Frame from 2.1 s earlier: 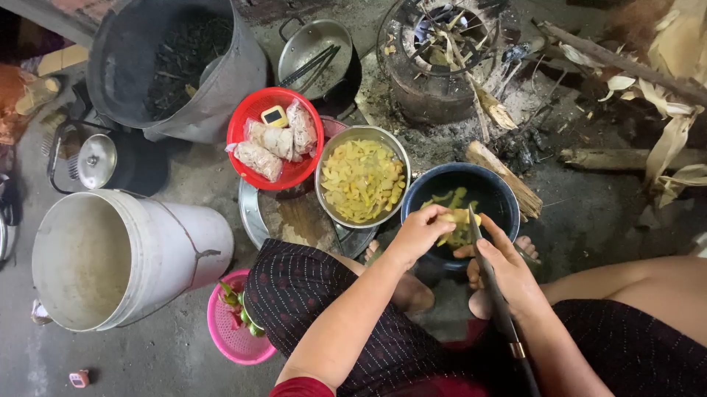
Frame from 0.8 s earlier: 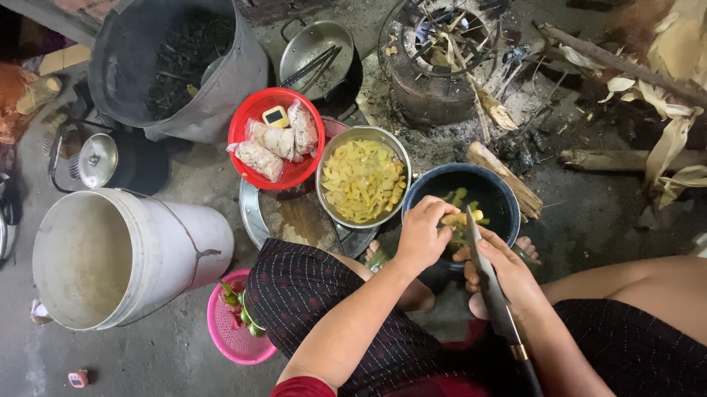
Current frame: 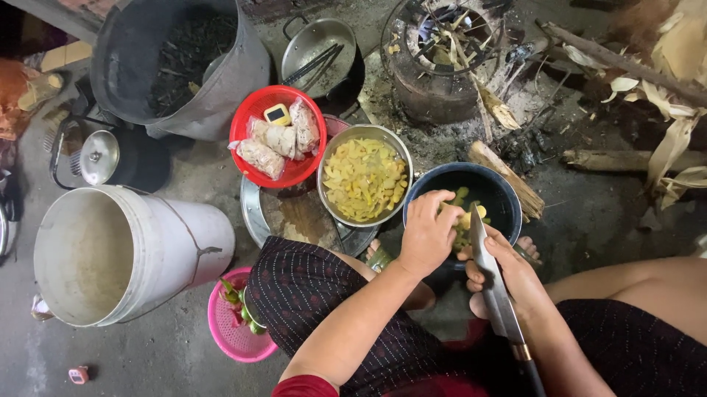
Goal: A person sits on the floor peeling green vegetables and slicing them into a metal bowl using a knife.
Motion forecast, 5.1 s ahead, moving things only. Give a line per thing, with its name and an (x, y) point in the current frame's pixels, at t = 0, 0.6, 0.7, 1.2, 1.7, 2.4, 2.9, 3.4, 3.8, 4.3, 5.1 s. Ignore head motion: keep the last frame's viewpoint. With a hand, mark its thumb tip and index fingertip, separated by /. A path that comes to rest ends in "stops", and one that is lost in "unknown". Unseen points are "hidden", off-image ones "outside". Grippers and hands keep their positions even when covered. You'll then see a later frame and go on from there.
left hand: (452, 225)/(459, 214) (448, 221)/(443, 196) (450, 218)/(447, 199) (459, 224)/(450, 207) (456, 222)/(447, 208) (452, 211)/(442, 199) (454, 223)/(453, 207) (451, 226)/(452, 217) (450, 228)/(454, 216) (457, 230)/(463, 227) (457, 230)/(461, 228)
right hand: (489, 239)/(475, 223) (491, 239)/(481, 217) (490, 240)/(481, 218) (482, 242)/(481, 219) (484, 240)/(481, 216) (491, 237)/(481, 219) (487, 238)/(481, 220) (490, 237)/(483, 221) (493, 240)/(493, 216) (464, 254)/(478, 220) (474, 249)/(473, 220)

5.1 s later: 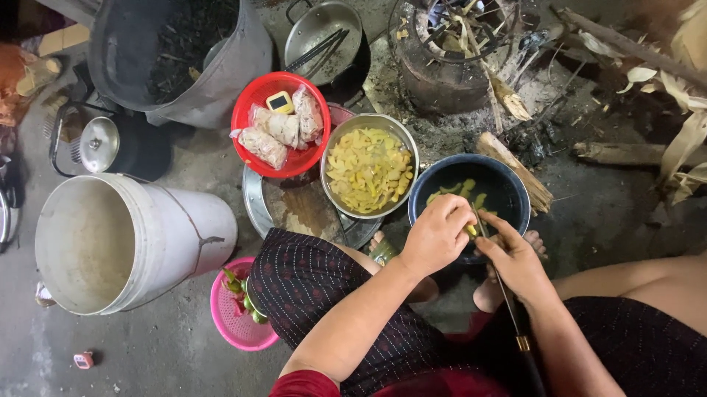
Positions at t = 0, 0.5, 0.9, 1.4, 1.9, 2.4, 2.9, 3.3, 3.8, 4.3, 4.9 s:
yellow-green vegetable piece: (471, 226) (467, 224) (466, 218) (462, 216) (461, 211) (461, 213) (456, 211) (455, 210) (457, 212) stops
left hand: (465, 226)/(469, 223) (461, 225)/(466, 224) (454, 221)/(463, 221) (449, 223)/(456, 215) (455, 217)/(454, 203) (451, 212)/(451, 201) (445, 203)/(449, 198) (449, 199)/(443, 193) (453, 202)/(442, 197) (457, 210)/(450, 205) (457, 210)/(449, 204)
right hand: (482, 244)/(481, 215) (491, 236)/(487, 214) (498, 233)/(496, 212) (496, 235)/(488, 210) (480, 240)/(493, 211) (484, 239)/(492, 213) (487, 238)/(481, 212) (484, 239)/(481, 214) (476, 241)/(479, 215) (480, 242)/(480, 218) (490, 241)/(482, 218)

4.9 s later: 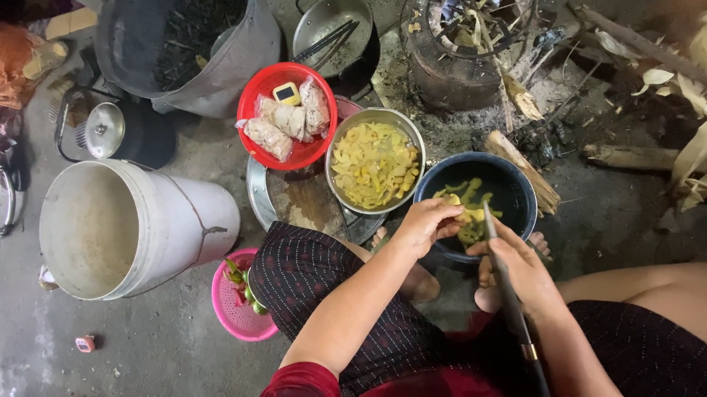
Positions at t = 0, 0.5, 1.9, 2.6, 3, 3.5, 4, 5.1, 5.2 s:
yellow-green vegetable piece: (465, 212) (461, 208) (469, 219) (476, 230) (475, 231) (476, 232) (468, 222) (462, 211) (461, 211)
left hand: (464, 209)/(455, 202) (467, 217)/(450, 197) (464, 220)/(464, 217) (469, 220)/(472, 218) (469, 229)/(469, 220) (469, 234)/(471, 225) (459, 225)/(461, 218) (464, 215)/(450, 201) (463, 215)/(450, 201)
right hand: (496, 240)/(489, 217) (495, 238)/(490, 213) (501, 234)/(492, 210) (477, 243)/(482, 222) (476, 245)/(482, 227) (475, 244)/(485, 232) (489, 239)/(495, 227) (503, 236)/(493, 215) (497, 236)/(489, 212)

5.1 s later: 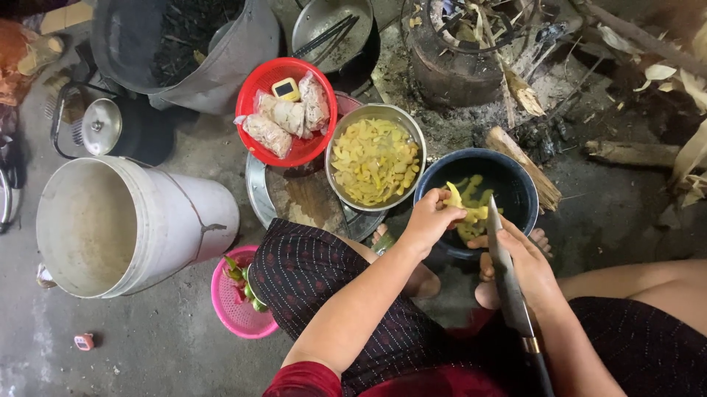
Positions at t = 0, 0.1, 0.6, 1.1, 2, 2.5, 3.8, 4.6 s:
yellow-green vegetable piece: (464, 207) (463, 208) (468, 211) (471, 212) (479, 225) (466, 207) stops
left hand: (466, 211)/(452, 197) (466, 211)/(452, 198) (472, 221)/(464, 205) (471, 223)/(467, 207) (474, 223)/(477, 217) (463, 214)/(452, 199) (467, 205)/(453, 195) (466, 206)/(453, 193)
right hand: (506, 232)/(496, 211) (499, 232)/(492, 208) (500, 234)/(495, 213) (482, 244)/(494, 216) (480, 244)/(488, 220) (485, 240)/(493, 208) (501, 236)/(499, 208) (495, 237)/(492, 213)

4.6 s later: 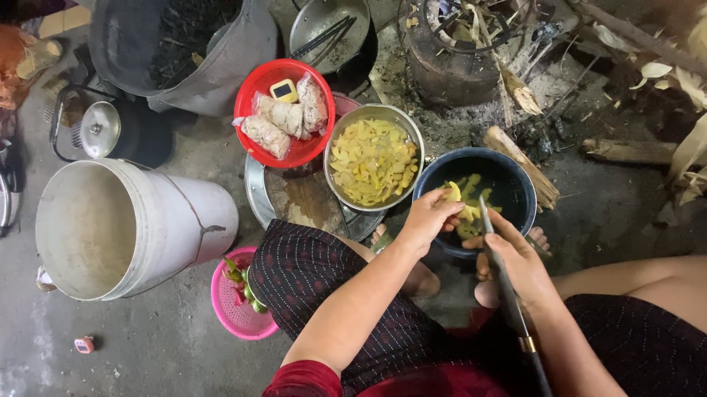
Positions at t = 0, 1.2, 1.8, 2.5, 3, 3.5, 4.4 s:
left hand: (464, 205)/(451, 193) (445, 179)/(466, 192) (469, 217)/(465, 191) (463, 229)/(468, 201) (462, 221)/(465, 205) (467, 219)/(465, 199) (468, 223)/(472, 202)
right hand: (493, 235)/(489, 212) (510, 228)/(501, 204) (507, 229)/(501, 202) (495, 232)/(497, 202) (495, 232)/(490, 206) (501, 231)/(494, 208) (484, 237)/(500, 206)

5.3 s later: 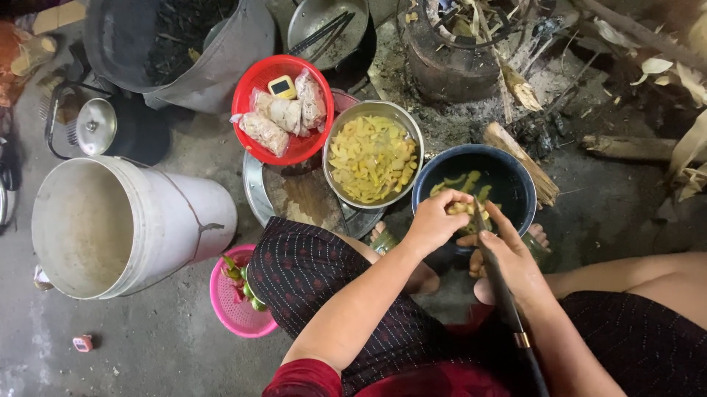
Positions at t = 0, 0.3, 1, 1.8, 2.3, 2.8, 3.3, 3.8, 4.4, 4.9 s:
large kitchen knife with black handle: (503, 294) (508, 293) (505, 294) (507, 296) (508, 295) (511, 294) (512, 292) stops
right hand: (486, 233)/(490, 205) (496, 230)/(492, 208) (489, 233)/(489, 210) (484, 237)/(492, 204) (491, 234)/(491, 207) (496, 232)/(490, 208) (497, 234)/(486, 214) (496, 229)/(493, 205) stops

